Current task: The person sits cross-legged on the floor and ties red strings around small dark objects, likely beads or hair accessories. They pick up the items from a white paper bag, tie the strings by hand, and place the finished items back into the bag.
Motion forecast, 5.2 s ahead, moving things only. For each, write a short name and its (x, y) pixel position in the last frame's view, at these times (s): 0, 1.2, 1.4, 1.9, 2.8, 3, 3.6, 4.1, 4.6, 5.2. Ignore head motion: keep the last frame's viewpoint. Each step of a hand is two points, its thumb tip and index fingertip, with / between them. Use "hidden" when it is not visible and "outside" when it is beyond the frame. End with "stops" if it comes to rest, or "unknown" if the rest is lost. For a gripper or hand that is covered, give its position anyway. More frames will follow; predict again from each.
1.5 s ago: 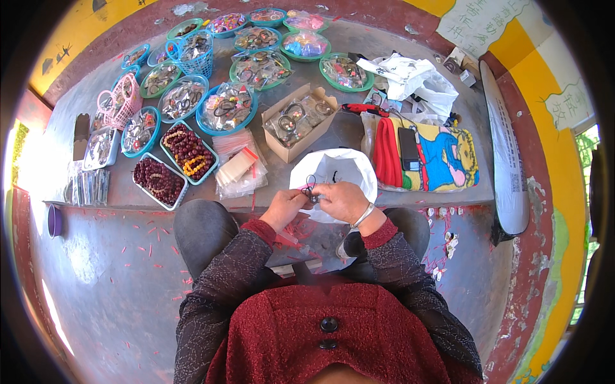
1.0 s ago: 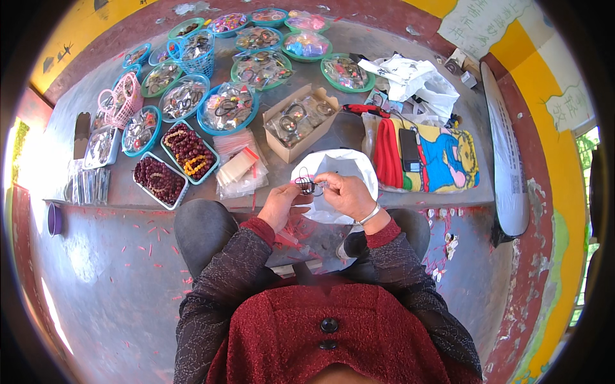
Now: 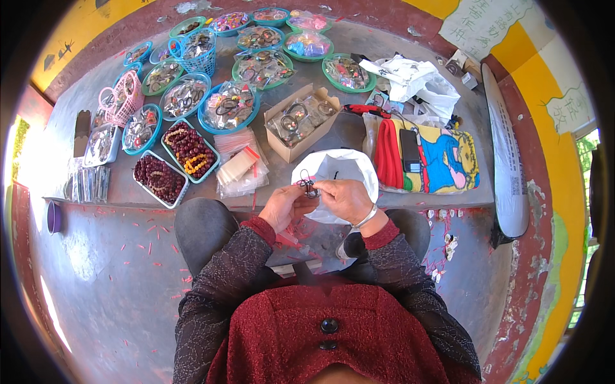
black beaded hair ties: (307, 186) (310, 188) (310, 189) (312, 191) (308, 196) (308, 194) (309, 197) (307, 199) (304, 197) (303, 204)
red zip strip: hidden (307, 186) (307, 185) (309, 184) (304, 181) (302, 179) (306, 174) (303, 170) (303, 171) (305, 184)
left hand: (301, 188)/(311, 189) (307, 193)/(315, 196) (306, 192)/(314, 196) (307, 190)/(315, 192) (300, 185)/(310, 185) (298, 182)/(309, 181) (300, 183)/(307, 184) (295, 178)/(303, 181) (292, 177)/(300, 176) (303, 188)/(307, 187)
right hand: (324, 191)/(317, 186) (320, 200)/(316, 196) (320, 199)/(315, 195) (319, 198)/(315, 196) (321, 189)/(321, 182) (317, 191)/(319, 180) (317, 180)/(318, 184) (317, 185)/(317, 188) (317, 184)/(318, 192) (313, 189)/(313, 186)

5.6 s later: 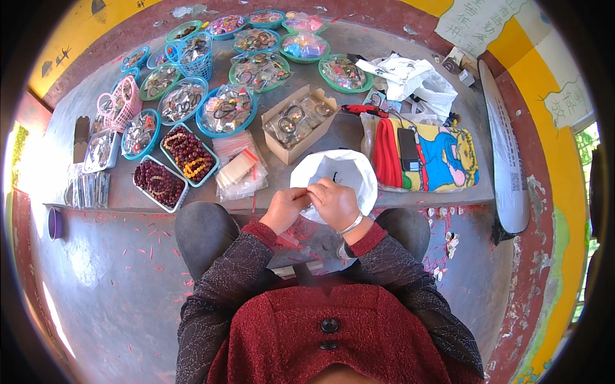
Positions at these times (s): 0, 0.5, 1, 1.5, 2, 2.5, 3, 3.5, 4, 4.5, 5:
black elastic loop: hidden hidden hidden hidden hidden hidden hidden (341, 208) (427, 220) (429, 226) (430, 232)
red zip strip: hidden hidden hidden hidden hidden hidden hidden (319, 191) (413, 191) (416, 194) (420, 197)
left hand: (308, 199)/(311, 195) (308, 204)/(313, 202) (309, 206)/(313, 204) (308, 204)/(312, 198) (309, 207)/(313, 202) (309, 198)/(313, 195) (309, 201)/(314, 195) (301, 190)/(311, 191) (293, 185)/(304, 186) (300, 190)/(311, 193) (296, 190)/(308, 191)
right hand: (313, 193)/(315, 193) (309, 201)/(313, 202) (310, 202)/(312, 202) (311, 196)/(313, 196) (311, 198)/(315, 198) (313, 195)/(314, 193) (314, 194)/(317, 194) (325, 183)/(325, 185) (425, 191)/(423, 191) (429, 300)/(429, 299) (436, 201)/(426, 202)

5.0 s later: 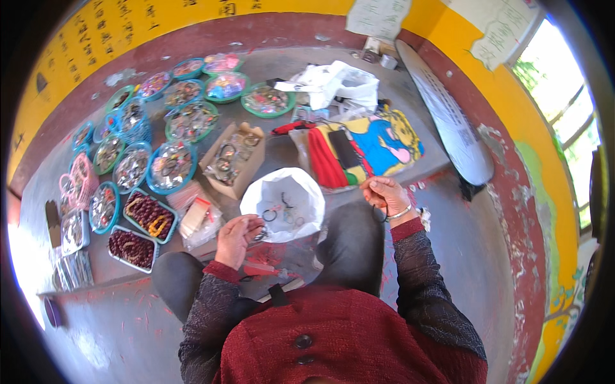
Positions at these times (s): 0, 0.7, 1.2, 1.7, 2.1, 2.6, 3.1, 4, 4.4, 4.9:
black beaded hair ties: (258, 234) (261, 232) (257, 229) (265, 227) (267, 230) (267, 231) (265, 225) (262, 225) (264, 230) (267, 217)
small clear zip bag: (258, 232) (260, 227) (256, 224) (263, 223) (266, 225) (265, 225) (264, 223) (262, 223) (264, 226) (265, 216)
black elastic loop: (380, 213) (326, 222) (288, 228) (290, 229) (291, 228) (287, 228) (289, 227) (293, 229) (292, 227) (295, 221)
right hand: (374, 184)/(365, 188) (397, 204)/(400, 207) (263, 214)/(262, 210) (268, 214)/(268, 214) (269, 213)/(266, 211) (271, 213)/(263, 212) (274, 212)/(266, 214) (266, 215)/(264, 211) (267, 217)/(268, 216) (272, 211)/(273, 210)

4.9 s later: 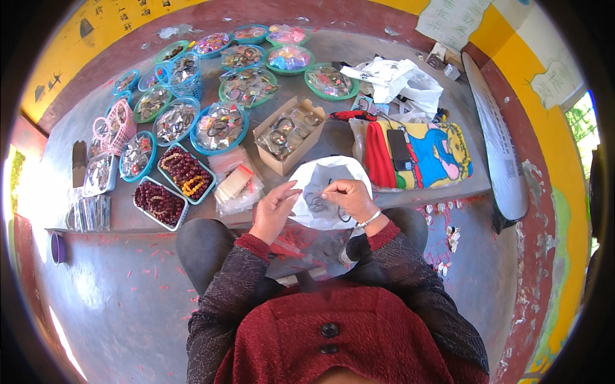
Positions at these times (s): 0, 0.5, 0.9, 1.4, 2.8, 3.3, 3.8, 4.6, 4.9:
black beaded hair ties: (316, 203) (316, 213) (317, 210) (286, 134) hidden hidden hidden hidden hidden
small clear zip bag: (315, 201) (315, 212) (316, 208) (293, 126) hidden hidden hidden hidden hidden
left hand: (298, 199)/(301, 191) (305, 211)/(306, 208) (297, 205)/(297, 203) (281, 123)/(284, 124) (239, 194)/(235, 191) (238, 192)/(237, 191) (242, 189)/(237, 191) (298, 195)/(294, 197) (304, 205)/(302, 204)
right hand: (324, 197)/(324, 197) (321, 206)/(321, 204) (327, 196)/(325, 187) (327, 192)/(324, 191) (319, 207)/(318, 207) (318, 209)/(317, 209) (318, 209)/(317, 209) (332, 185)/(318, 189) (328, 192)/(321, 193)

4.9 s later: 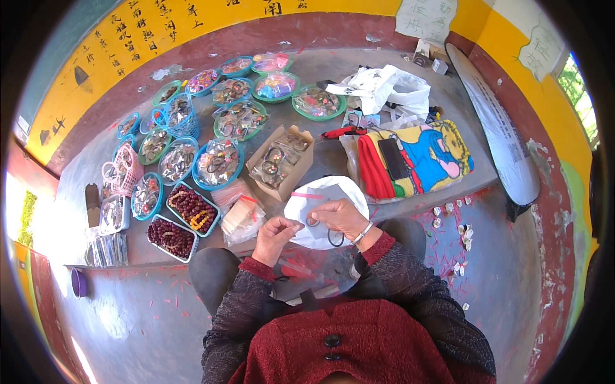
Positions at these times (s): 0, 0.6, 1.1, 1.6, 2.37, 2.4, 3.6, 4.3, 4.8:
small clear zip bag with red strip: (306, 207) (299, 212) (297, 213) (299, 217) (306, 213) (312, 216) (308, 219) (306, 216) (304, 221)
left hand: (295, 229)/(294, 229) (294, 220)/(300, 221) (295, 222)/(302, 220) (299, 223)/(305, 222) (296, 223)/(300, 223) (297, 224)/(300, 224) (304, 231)/(302, 229) (294, 223)/(292, 223) (292, 225)/(293, 220)
right hand: (315, 214)/(310, 216) (311, 223)/(309, 222) (310, 226)/(312, 225) (310, 227)/(314, 226) (315, 217)/(314, 209) (314, 218)/(312, 210) (313, 222)/(308, 213) (317, 210)/(316, 211) (313, 221)/(308, 223)

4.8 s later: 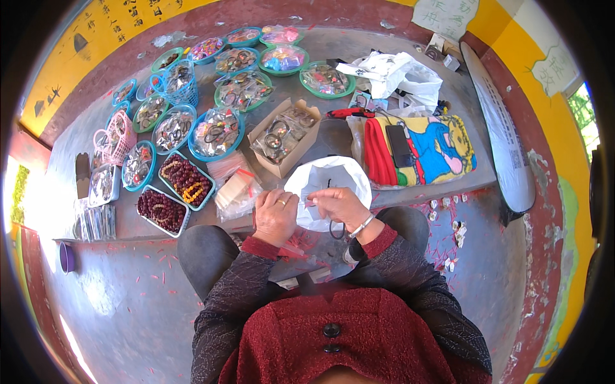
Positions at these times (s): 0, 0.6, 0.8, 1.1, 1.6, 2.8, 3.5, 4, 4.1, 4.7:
black elastic loop: (337, 228) (336, 221) (343, 219) (344, 222) (345, 226) hidden hidden hidden hidden (330, 217)
left hand: (294, 204)/(295, 199) (308, 211)/(309, 201) (313, 211)/(307, 194) (306, 211)/(304, 201) (308, 210)/(312, 209) (313, 220)/(316, 208) (307, 204)/(311, 199) (301, 202)/(306, 195) (300, 201)/(305, 194) (291, 198)/(296, 198)
right hand: (317, 201)/(311, 203) (321, 195)/(323, 196) (323, 195)/(327, 193) (318, 201)/(320, 196) (317, 211)/(317, 206) (315, 214)/(314, 214) (320, 203)/(313, 202) (315, 210)/(313, 207) (314, 209)/(313, 204) (319, 194)/(315, 185)

